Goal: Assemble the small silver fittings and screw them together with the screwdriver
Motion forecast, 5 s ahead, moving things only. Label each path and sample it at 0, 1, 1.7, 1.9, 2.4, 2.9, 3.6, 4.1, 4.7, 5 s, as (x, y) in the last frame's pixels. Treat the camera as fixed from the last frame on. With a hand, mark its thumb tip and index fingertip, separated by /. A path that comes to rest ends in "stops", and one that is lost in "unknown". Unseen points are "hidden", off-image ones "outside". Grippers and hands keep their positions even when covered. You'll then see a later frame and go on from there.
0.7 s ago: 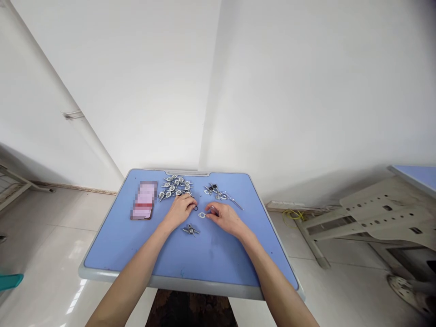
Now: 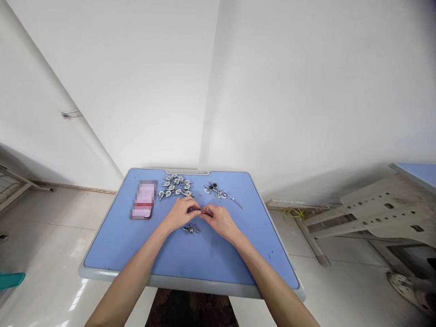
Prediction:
small silver flange plate: hidden (202, 211) (199, 218) (200, 219) (201, 215) (196, 232) (193, 229) stops
left hand: (199, 211)/(200, 213) (198, 212)/(197, 214) (198, 215)/(201, 214) (198, 214)/(200, 211) (198, 212)/(196, 216) (194, 209)/(192, 213) (194, 209)/(192, 214) (195, 211)/(193, 215) (187, 236)/(191, 223) (190, 237)/(193, 228)
right hand: (202, 214)/(206, 219) (202, 209)/(203, 213) (200, 212)/(203, 215) (200, 215)/(202, 219) (203, 213)/(205, 217) (200, 233)/(201, 238) (199, 230)/(199, 234) (196, 224)/(197, 229) (202, 232)/(201, 233) (202, 234)/(201, 237)

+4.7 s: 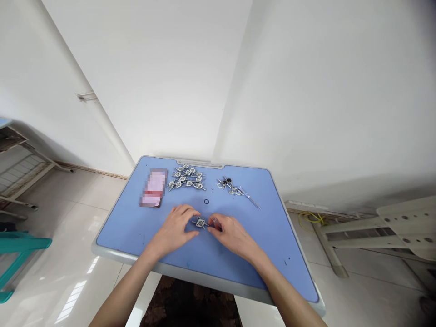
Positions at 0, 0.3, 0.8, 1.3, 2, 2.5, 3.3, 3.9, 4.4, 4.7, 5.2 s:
silver fitting with prongs: (199, 223) (200, 226) (201, 235) stops
left hand: (195, 230)/(201, 217) (198, 231)/(202, 222) (200, 232)/(202, 230) stops
right hand: (211, 228)/(210, 229) (211, 229)/(210, 232) (212, 234)/(212, 237) (214, 235)/(214, 240) (230, 212)/(229, 216) (247, 202)/(241, 200) (239, 199)/(235, 199) (208, 224)/(208, 230) stops

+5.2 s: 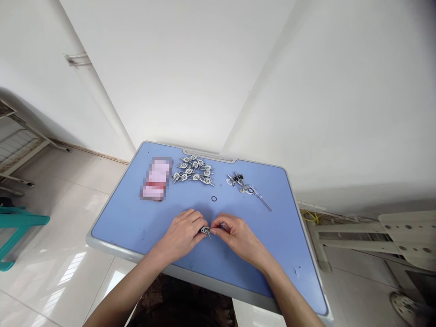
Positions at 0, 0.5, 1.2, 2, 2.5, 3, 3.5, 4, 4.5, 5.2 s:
right hand: (214, 227)/(213, 233) (214, 229)/(212, 232) (217, 228)/(211, 231) (218, 229)/(208, 230) (218, 230)/(211, 232) (220, 230)/(210, 230) (219, 229)/(216, 231) (220, 230)/(212, 232) (221, 231)/(213, 232) (230, 216)/(226, 218)

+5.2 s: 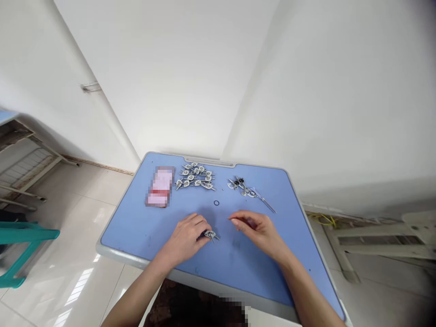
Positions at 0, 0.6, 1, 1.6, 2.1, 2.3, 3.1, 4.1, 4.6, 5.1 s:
red-handled screwdriver: hidden hidden hidden hidden hidden hidden (257, 223) (239, 221) (238, 219) (233, 223)
right hand: (232, 219)/(228, 222) (221, 234)/(214, 237) (224, 238)/(210, 238) (226, 224)/(218, 223) (231, 210)/(226, 207) (240, 205)/(233, 205) (249, 196)/(241, 202) (243, 210)/(238, 210) (243, 211)/(238, 211) (238, 216)/(232, 215)

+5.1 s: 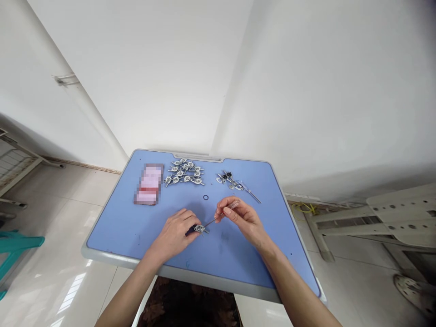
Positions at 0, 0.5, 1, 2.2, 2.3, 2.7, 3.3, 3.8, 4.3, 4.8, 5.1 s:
right hand: (226, 208)/(220, 207) (213, 215)/(210, 196) (217, 218)/(210, 205) (219, 216)/(210, 204) (215, 216)/(209, 207) (219, 217)/(210, 204) (221, 217)/(212, 206) (221, 215)/(211, 201) (221, 215)/(212, 205) (219, 216)/(212, 207) (217, 219)/(213, 209)

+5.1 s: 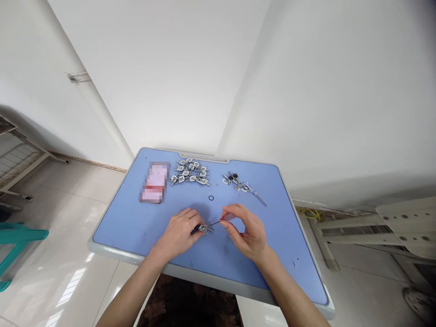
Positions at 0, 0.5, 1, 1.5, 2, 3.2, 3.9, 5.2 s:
red-handled screwdriver: (223, 219) (225, 219) (222, 220) (221, 219) (225, 220) hidden (264, 223) (253, 234)
left hand: (203, 230)/(203, 229) (203, 230)/(203, 229) (203, 230)/(203, 228) (203, 230)/(203, 229) (202, 230)/(202, 228) (198, 224)/(199, 224) (205, 252)/(204, 249) (206, 237)/(204, 225)
right hand: (224, 220)/(220, 209) (231, 217)/(226, 208) (222, 218)/(218, 211) (218, 218)/(217, 213) (230, 216)/(227, 213) (220, 187)/(217, 182) (233, 207)/(227, 207) (215, 223)/(211, 223)

